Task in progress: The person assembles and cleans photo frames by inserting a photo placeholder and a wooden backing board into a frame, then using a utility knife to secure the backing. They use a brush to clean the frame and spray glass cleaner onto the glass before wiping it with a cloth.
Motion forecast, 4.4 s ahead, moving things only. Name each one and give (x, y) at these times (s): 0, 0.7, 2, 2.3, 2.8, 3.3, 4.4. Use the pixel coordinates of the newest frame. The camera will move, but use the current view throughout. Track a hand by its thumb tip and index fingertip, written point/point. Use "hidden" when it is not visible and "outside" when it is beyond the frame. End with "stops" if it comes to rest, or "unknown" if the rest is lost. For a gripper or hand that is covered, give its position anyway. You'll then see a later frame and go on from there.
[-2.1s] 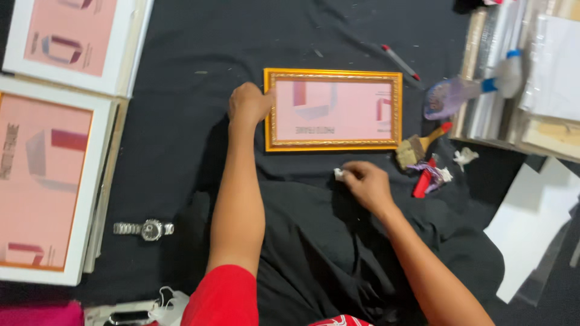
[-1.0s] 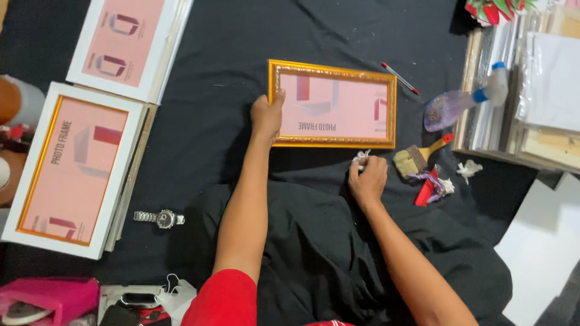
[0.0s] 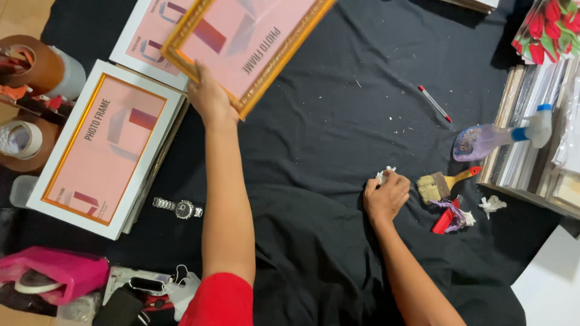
gold photo frame with grey back and plain tan backing: (249, 38) (411, 81) outside (153, 4) (151, 18) (157, 20) (155, 29)
left hand: (197, 60)/(208, 67) (321, 92)/(320, 107) (121, 7)/(126, 21) (127, 12)/(132, 28) (125, 20)/(125, 31) (131, 28)/(138, 35) (280, 105)/(282, 68)
right hand: (377, 181)/(386, 174) (395, 106)/(400, 107) (338, 138)/(360, 126) stops

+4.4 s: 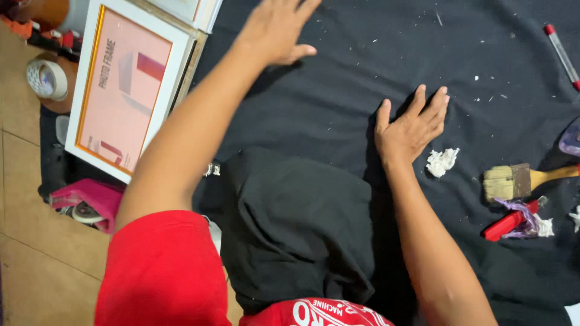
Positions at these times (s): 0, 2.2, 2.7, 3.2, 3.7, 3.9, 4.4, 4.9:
grey photo frame with taped plywood backing: hidden hidden outside (377, 91) (434, 100) (434, 97) (435, 94) (427, 93)
left hand: (313, 52)/outside (384, 17)/outside (348, 10)/outside (308, 57)/(297, 58) (359, 68)/(340, 52) (360, 67)/(338, 46) (352, 78)/(343, 34) (372, 82)/(346, 47)
right hand: (388, 102)/(423, 88) outside (529, 89)/(528, 86) (460, 149)/(454, 145) (492, 167)/(483, 169) (492, 163)/(489, 158) (490, 162)/(507, 155) (485, 161)/(499, 155)

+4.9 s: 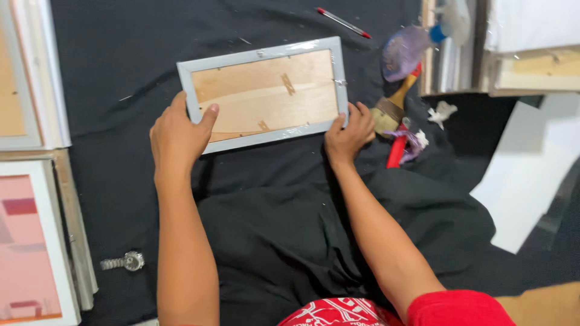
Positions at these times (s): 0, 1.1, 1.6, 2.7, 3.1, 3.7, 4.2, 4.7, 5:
grey photo frame with taped plywood backing: (264, 94) (263, 105) (262, 104) (260, 108) stops
red utility knife with purple cord: (398, 148) (398, 148) (395, 142) (366, 153) (362, 121) (351, 112) (341, 113) (339, 101) (339, 100)
left hand: (214, 111)/(182, 96) (212, 120)/(187, 121) (210, 115)/(187, 119) (263, 121)/(240, 89) (292, 153)/(279, 102) (288, 156)/(272, 103) (282, 161)/(271, 105) stops
right hand: (341, 115)/(347, 106) (348, 118)/(350, 108) (398, 140)/(406, 137) (372, 140)/(363, 146) (369, 116)/(361, 130) (353, 107)/(359, 93) (336, 95)/(337, 60) (333, 86)/(329, 56) (331, 87)/(327, 56)

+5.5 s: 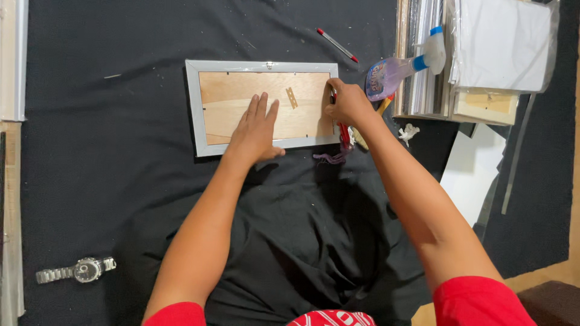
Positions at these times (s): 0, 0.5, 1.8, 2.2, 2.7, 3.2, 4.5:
grey photo frame with taped plywood backing: (264, 107) (264, 106) (275, 108) (268, 108) (264, 107) (271, 106) (264, 95)
red utility knife with purple cord: (340, 116) (342, 139) (270, 141) (226, 124) (223, 127) (226, 157) hidden
left hand: (282, 155)/(275, 102) (214, 97)/(178, 84) (194, 117)/(196, 116) (190, 112)/(196, 112) (190, 115)/(196, 111) (205, 113)/(203, 109) (218, 124)/(197, 115)
right hand: (332, 108)/(330, 85) (340, 130)/(332, 103) (265, 131)/(258, 94) (217, 113)/(209, 82) (207, 119)/(204, 89) (218, 150)/(208, 121) (262, 137)/(218, 128)

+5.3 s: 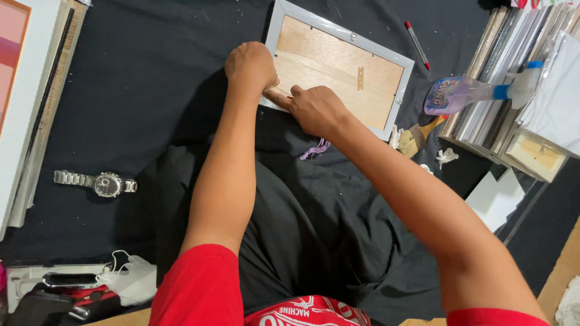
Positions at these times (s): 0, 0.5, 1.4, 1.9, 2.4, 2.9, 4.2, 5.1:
red utility knife with purple cord: (288, 99) (319, 109) (370, 125) (397, 131) hidden hidden hidden hidden
left hand: (279, 82)/(259, 63) (278, 83)/(259, 62) (278, 84)/(254, 62) (278, 83)/(253, 62) (282, 77)/(255, 43) (312, 90)/(296, 39) stops
right hand: (303, 105)/(265, 91) (324, 114)/(291, 99) (379, 133)/(349, 117) (408, 141)/(377, 124) (417, 128)/(390, 102) (358, 44)/(317, 11) (333, 41)/(299, 14) (424, 70)/(385, 57)

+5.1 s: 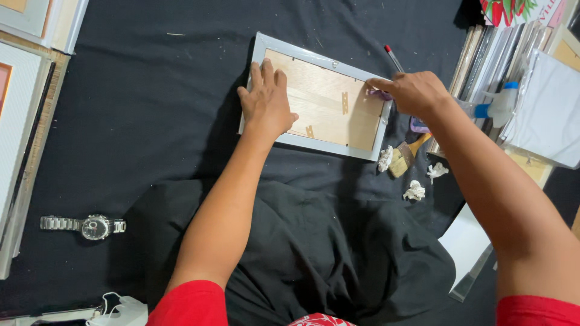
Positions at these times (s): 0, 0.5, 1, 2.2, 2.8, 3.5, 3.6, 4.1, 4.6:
red utility knife with purple cord: hidden hidden (350, 149) (355, 111) (359, 103) (305, 105) (303, 101) (292, 86) (297, 87)
left hand: (297, 116)/(279, 70) (297, 109)/(277, 72) (287, 109)/(261, 57) (321, 138)/(324, 96) (319, 138)/(324, 96) (271, 94)/(247, 68) stops
right hand: (406, 93)/(368, 82) (419, 93)/(386, 75) (349, 134)/(343, 132) (362, 97)/(362, 93) (356, 89)/(352, 93) (300, 111)/(313, 99) (299, 105)/(312, 93) (290, 89)/(300, 80) (293, 75)/(294, 73)

